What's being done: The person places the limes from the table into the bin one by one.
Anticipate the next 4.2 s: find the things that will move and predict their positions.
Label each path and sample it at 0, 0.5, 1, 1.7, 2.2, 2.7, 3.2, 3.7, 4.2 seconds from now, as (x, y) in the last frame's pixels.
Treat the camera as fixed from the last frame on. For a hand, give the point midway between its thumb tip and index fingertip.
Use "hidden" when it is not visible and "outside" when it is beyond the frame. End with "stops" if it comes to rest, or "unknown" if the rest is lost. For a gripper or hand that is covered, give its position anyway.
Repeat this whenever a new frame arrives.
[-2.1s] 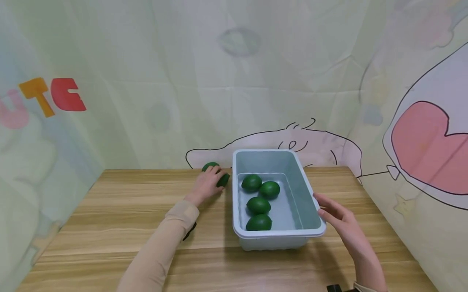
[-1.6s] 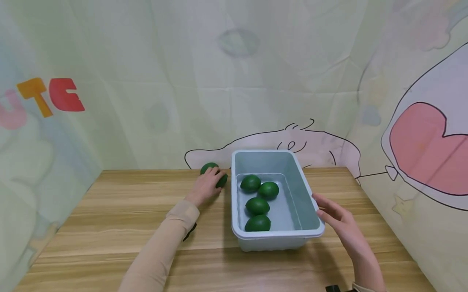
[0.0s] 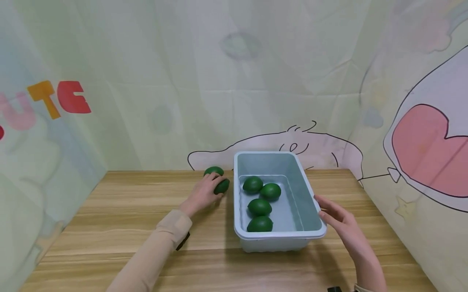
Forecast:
green lime: (221, 186) (221, 185) (222, 187) (223, 187) (222, 187) (221, 187) (224, 184) (230, 181) (243, 178)
left hand: (217, 184) (216, 184) (218, 185) (219, 186) (218, 186) (217, 185) (221, 184) (227, 181) (239, 179)

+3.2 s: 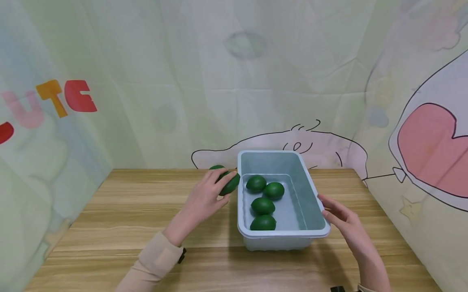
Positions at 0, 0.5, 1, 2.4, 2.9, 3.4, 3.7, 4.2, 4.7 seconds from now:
green lime: (228, 182) (234, 179) (246, 176) (277, 189) (283, 197) (284, 202) (285, 202) (283, 219) (283, 219)
left hand: (225, 182) (230, 180) (242, 178) (273, 192) (278, 199) stops

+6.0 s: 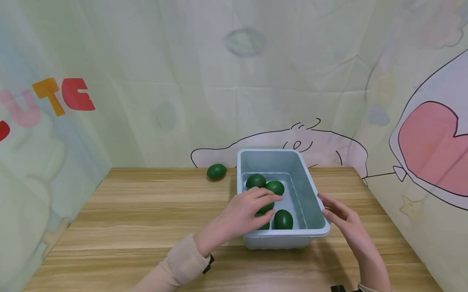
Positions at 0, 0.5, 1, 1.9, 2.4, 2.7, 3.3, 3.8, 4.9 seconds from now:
left hand: (270, 204) (260, 202) (251, 203) (236, 191) (231, 183) (229, 179) (224, 172) (223, 171) (217, 171)

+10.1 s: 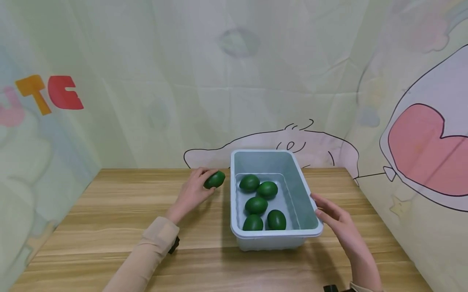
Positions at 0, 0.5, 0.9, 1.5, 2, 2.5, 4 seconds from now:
green lime: (214, 179) (214, 177) (216, 174) (224, 168) (235, 165) (249, 165) (273, 189)
left hand: (208, 178) (207, 176) (209, 174) (217, 168) (228, 166) (242, 166) (267, 188)

